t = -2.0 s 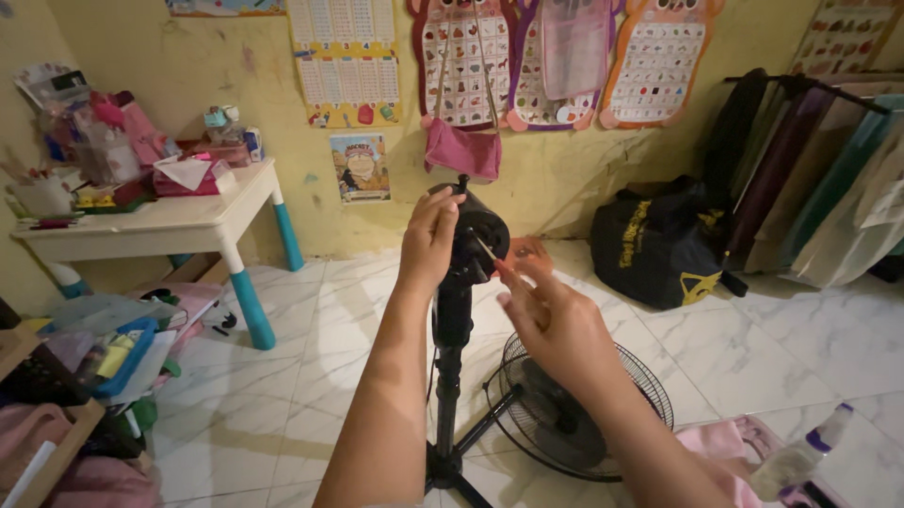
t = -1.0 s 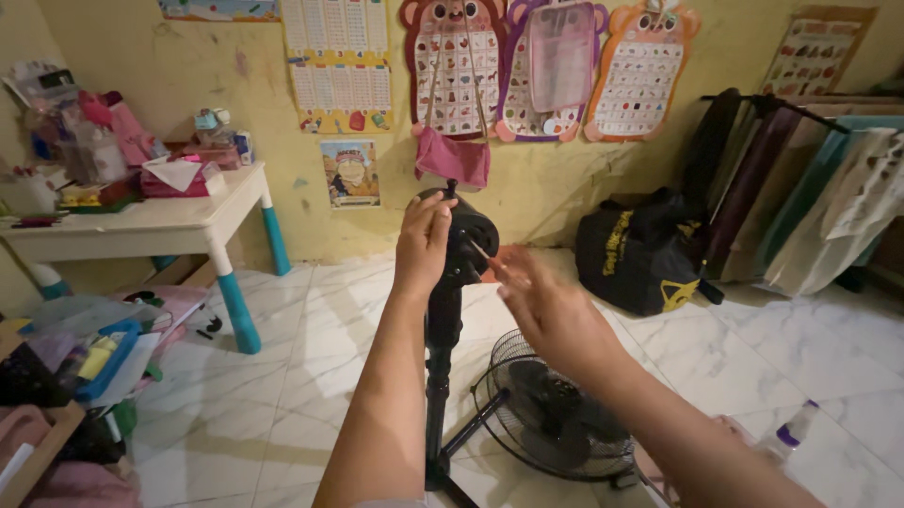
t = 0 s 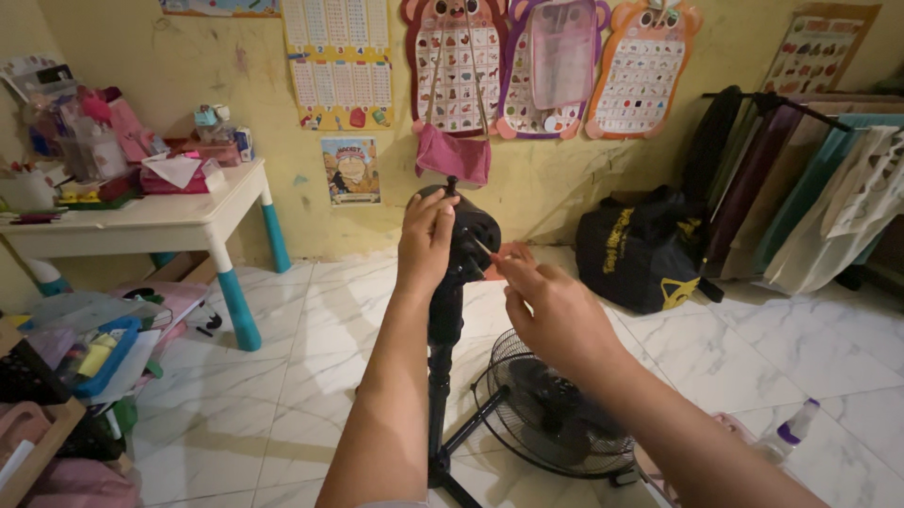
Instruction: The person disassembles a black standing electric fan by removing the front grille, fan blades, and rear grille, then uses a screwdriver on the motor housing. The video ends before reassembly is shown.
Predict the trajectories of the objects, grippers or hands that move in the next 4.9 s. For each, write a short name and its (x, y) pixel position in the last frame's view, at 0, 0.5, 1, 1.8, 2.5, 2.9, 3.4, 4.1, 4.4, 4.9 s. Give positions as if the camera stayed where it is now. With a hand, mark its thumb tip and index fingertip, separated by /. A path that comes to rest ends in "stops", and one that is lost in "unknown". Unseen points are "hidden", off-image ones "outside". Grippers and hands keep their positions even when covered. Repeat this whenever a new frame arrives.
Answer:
right hand: (516, 298)/(505, 265) (517, 277)/(503, 270) (516, 287)/(506, 256) (523, 281)/(507, 246) (529, 295)/(518, 258) (519, 292)/(517, 264) (530, 297)/(507, 261) (525, 288)/(517, 277) (518, 278)/(517, 254) (520, 308)/(498, 272)

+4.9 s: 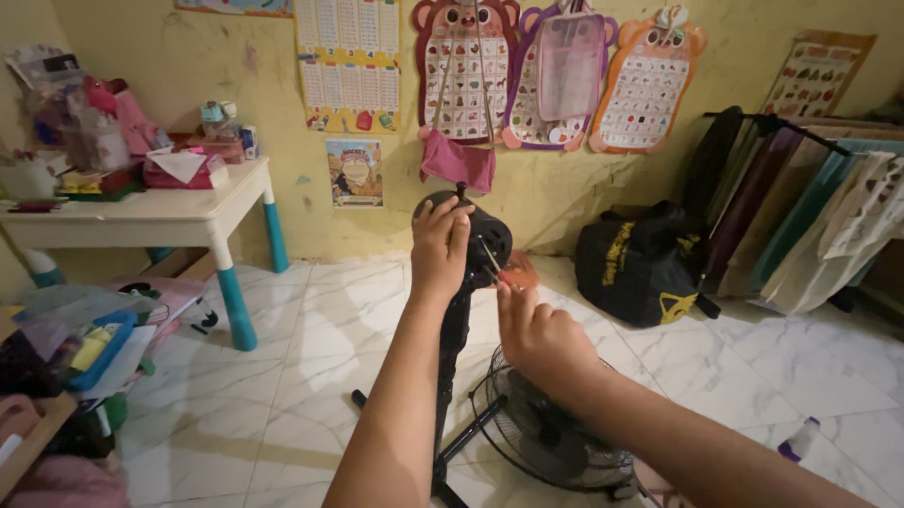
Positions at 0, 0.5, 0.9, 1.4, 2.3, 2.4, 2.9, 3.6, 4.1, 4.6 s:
red-handled screwdriver: (501, 275) (512, 271) (517, 266) (518, 268) (518, 265) (518, 264) (537, 275) (531, 282) (538, 271) (495, 310)
right hand: (529, 317)/(509, 281) (529, 302)/(518, 277) (535, 279)/(515, 257) (529, 288)/(510, 255) (547, 295)/(529, 270) (549, 304)/(523, 267) (550, 311)/(539, 287) (523, 322)/(516, 301) (531, 331)/(538, 280) (455, 351)/(479, 311)

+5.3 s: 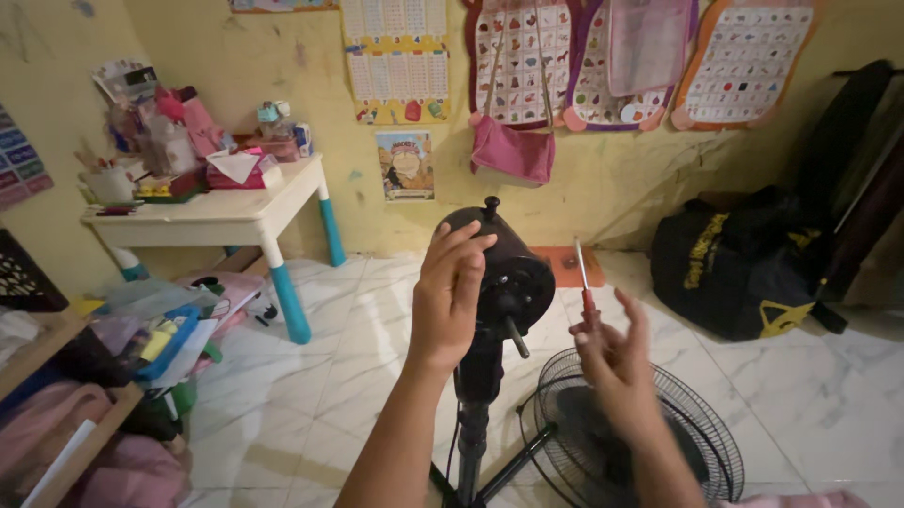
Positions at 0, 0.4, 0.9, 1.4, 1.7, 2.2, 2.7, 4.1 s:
red-handled screwdriver: (588, 299) (557, 348) (528, 336) (541, 353) (545, 355) (537, 353) (534, 348) (550, 332)
right hand: (584, 343)/(603, 300) (576, 414)/(565, 347) (541, 395)/(534, 338) (552, 403)/(544, 349) (555, 407)/(548, 350) (545, 404)/(541, 350) (545, 405)/(541, 353) (562, 361)/(545, 319)

